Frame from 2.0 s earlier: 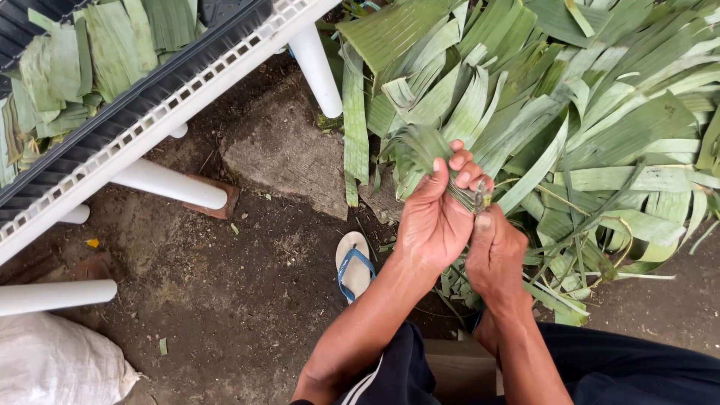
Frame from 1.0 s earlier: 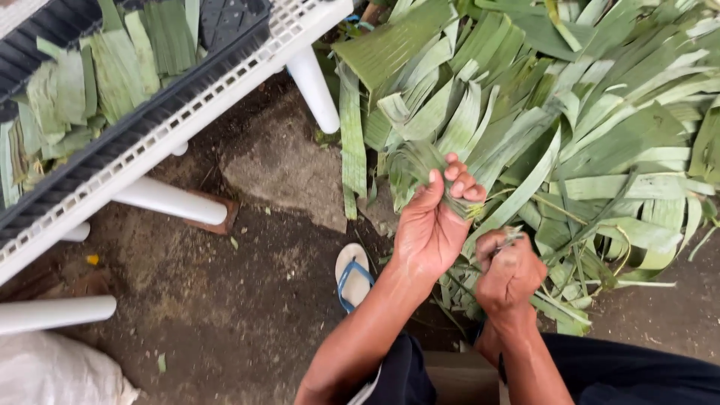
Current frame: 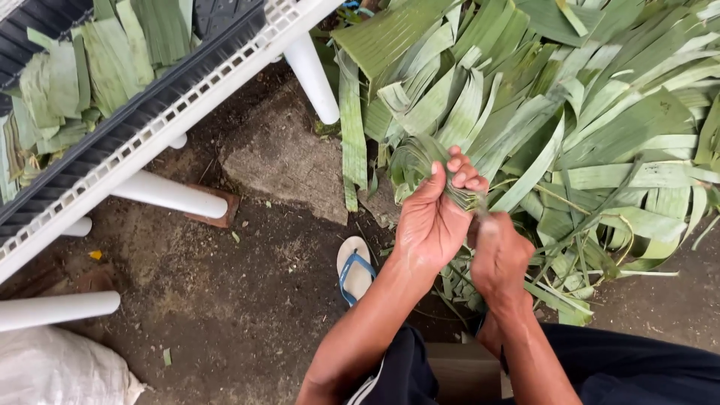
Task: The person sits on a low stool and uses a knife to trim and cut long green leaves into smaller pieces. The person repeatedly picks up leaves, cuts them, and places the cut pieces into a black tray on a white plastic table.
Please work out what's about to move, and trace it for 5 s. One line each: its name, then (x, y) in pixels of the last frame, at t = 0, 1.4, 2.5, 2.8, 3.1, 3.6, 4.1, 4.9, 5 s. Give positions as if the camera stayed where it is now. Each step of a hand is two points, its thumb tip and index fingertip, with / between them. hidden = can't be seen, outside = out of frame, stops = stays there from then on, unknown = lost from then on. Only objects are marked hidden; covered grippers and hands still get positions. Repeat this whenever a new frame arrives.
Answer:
small black-handled knife: (483, 214) (514, 211) (484, 218) (485, 224) (484, 220) (493, 243) (508, 211) (502, 222) (478, 211)
left hand: (439, 165)/(452, 149) (456, 180)/(474, 156) (436, 168)/(450, 149) (437, 169)/(452, 151) (434, 169)/(449, 151) (436, 170)/(453, 150) (450, 182)/(470, 157) (438, 169)/(453, 149) (440, 169)/(455, 149)

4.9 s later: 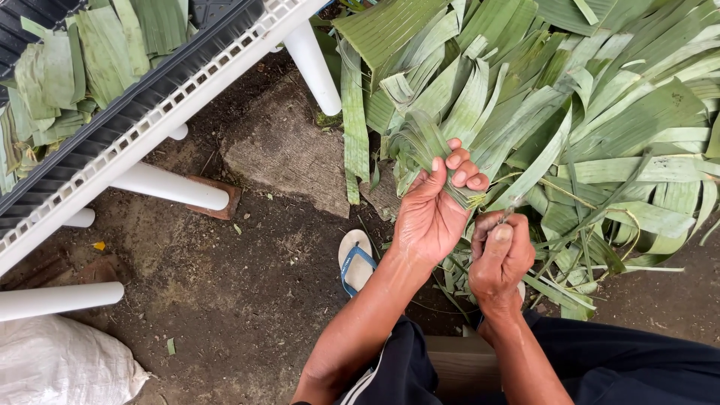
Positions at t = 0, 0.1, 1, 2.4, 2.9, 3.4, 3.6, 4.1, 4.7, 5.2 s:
small black-handled knife: (506, 216) (481, 204) (482, 206) (481, 206) (499, 208) (508, 207) (495, 211) (507, 172) (476, 188) (563, 118)
bundle of long green leaf strips: (434, 153) (435, 152) (436, 152) (434, 151) (437, 156) (443, 157) (438, 157) (443, 159) (451, 167) (521, 150)
left hand: (442, 161)/(457, 141) (443, 162)/(459, 141) (443, 161)/(458, 141) (440, 161)/(453, 143) (444, 165)/(462, 143) (449, 165)/(472, 149) (453, 157)/(464, 148) (458, 192)/(464, 199) (451, 228)/(440, 211) (470, 200)/(474, 197)
right hand: (507, 227)/(480, 231) (488, 217)/(471, 221) (490, 218)/(472, 228) (489, 213)/(473, 225) (502, 206)/(475, 219) (479, 214)/(477, 219) (468, 216)/(465, 216) (489, 173)/(483, 164) (449, 196)/(471, 182) (521, 113)/(567, 101)

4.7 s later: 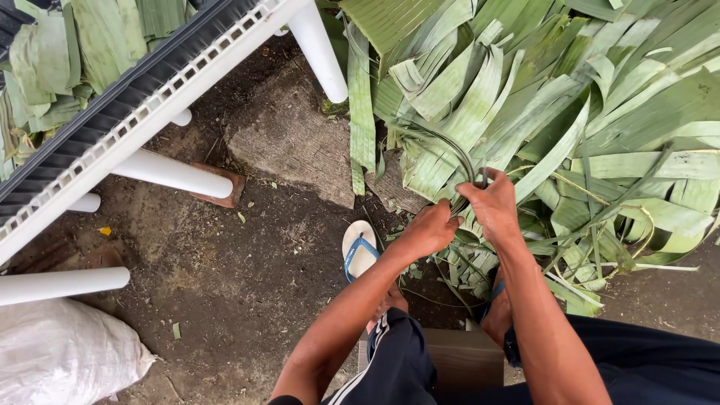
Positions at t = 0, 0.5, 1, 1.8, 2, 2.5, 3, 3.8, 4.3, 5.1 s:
small black-handled knife: (485, 180) (580, 108) (493, 201) (504, 180) (540, 157) (551, 166) (558, 175) (609, 182) (598, 174) (587, 179)
bundle of long green leaf strips: (459, 158) (533, 141) (473, 195) (489, 164) (527, 119) (551, 122) (550, 136) (595, 141) (578, 137) (574, 139)
left hand: (457, 221)/(446, 203) (478, 192)/(483, 189) (427, 189)/(435, 197) (463, 167)/(471, 168) (502, 144)/(512, 148) (521, 153)/(525, 155) (520, 161)/(527, 157) (551, 166)/(583, 171) (541, 161)/(562, 173) (533, 180)/(560, 166)
right hand: (457, 188)/(480, 174) (535, 102)/(585, 90) (486, 203)/(476, 208) (508, 168)/(485, 164) (549, 146)/(520, 134) (559, 156)/(535, 133) (565, 165)/(546, 144) (619, 179)/(610, 170) (602, 171)/(572, 168) (587, 169)/(588, 173)

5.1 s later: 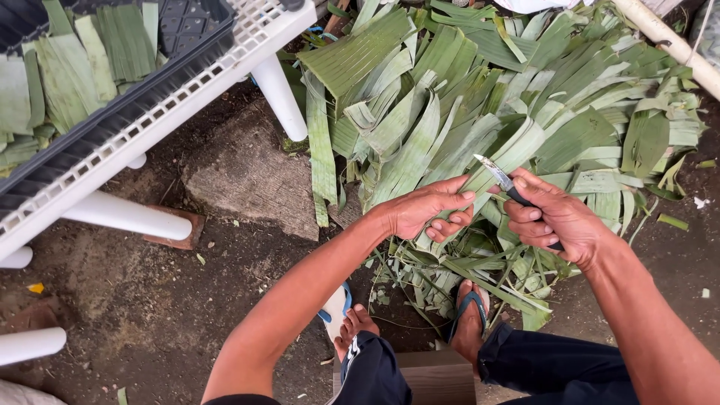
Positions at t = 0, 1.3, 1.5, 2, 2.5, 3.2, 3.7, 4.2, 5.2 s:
small black-handled knife: (515, 195) (507, 187) (502, 192) (492, 201) (484, 210) (480, 206) hidden hidden (536, 201)
bundle of long green leaf strips: (501, 163) (498, 160) (518, 168) (457, 247) (501, 169) (479, 179) (510, 193) (428, 261) (402, 244)
left hand: (474, 198)/(494, 186) (464, 169)/(482, 194) (448, 166)/(493, 202) (459, 196)/(457, 210) (450, 214)/(446, 202) (453, 209)/(443, 194) (428, 165)/(462, 218) (465, 218)/(465, 221) (425, 188)/(413, 159)
right hand: (514, 186)/(515, 189) (509, 186)/(490, 175) (513, 213)/(498, 205) (495, 211)/(477, 193) (490, 202)/(480, 192) (481, 204)/(486, 207) (480, 209)/(462, 187) (479, 219)/(479, 170) (521, 217)/(516, 225)

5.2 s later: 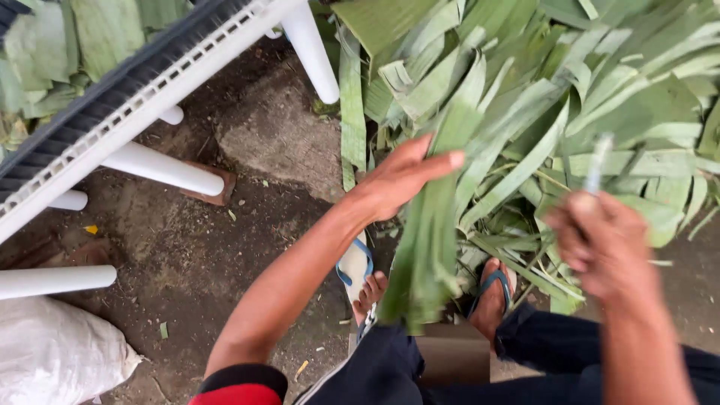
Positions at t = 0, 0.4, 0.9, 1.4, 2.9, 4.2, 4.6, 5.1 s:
small black-handled knife: (594, 182) (482, 196) (583, 181) (576, 169) (506, 205) (512, 204) (505, 210) (562, 223)
bundle of long green leaf strips: (433, 219) (455, 222) (551, 177) (547, 145) (436, 191) (471, 195) (474, 198) (481, 208)
stack of short green leaf pieces: hidden hidden (349, 134) outside (86, 51) stops
left hand: (464, 160)/(453, 128) (469, 143)/(471, 140) (378, 137)/(378, 124) (56, 9)/(56, 2) (442, 165)/(457, 163) (468, 206)/(478, 182) (472, 210)/(480, 188) (465, 205)/(479, 198)
right hand: (573, 199)/(565, 209) (449, 207)/(451, 202) (540, 202)/(571, 219) (384, 272)/(379, 279) (507, 227)/(487, 214) (528, 229)/(525, 195) (527, 226)/(524, 214) (580, 212)/(521, 229)

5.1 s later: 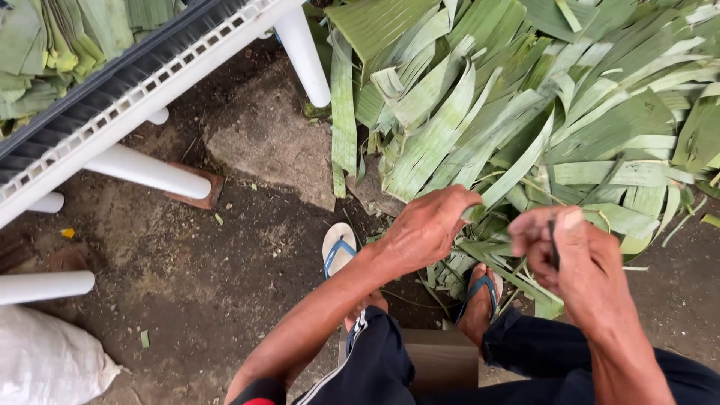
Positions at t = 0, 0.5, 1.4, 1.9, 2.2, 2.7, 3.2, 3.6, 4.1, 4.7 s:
small black-handled knife: (552, 231) (530, 224) (471, 237) (474, 236) (467, 240) (486, 186) (488, 190) (484, 223) (503, 220) (510, 213)
bundle of long green leaf strips: (472, 214) (439, 225) (412, 169) (411, 149) (414, 154) (456, 173) (459, 161) (463, 183) (491, 184) (503, 177)
left hand: (457, 211)/(471, 204) (481, 228)/(489, 219) (410, 157)/(427, 157) (412, 153)/(436, 151) (414, 158)/(436, 157) (449, 227)/(448, 216) (449, 210)/(455, 203) (445, 209)/(454, 196) (474, 205)/(486, 195) (473, 197)/(485, 202)
right hand: (571, 221)/(512, 235) (491, 230)/(494, 250) (442, 231)/(442, 243) (450, 231)/(443, 223) (434, 239)/(438, 233) (445, 190)/(476, 179) (463, 178)/(487, 170) (485, 205)/(455, 202) (510, 208)/(487, 190) (515, 198)/(498, 179)

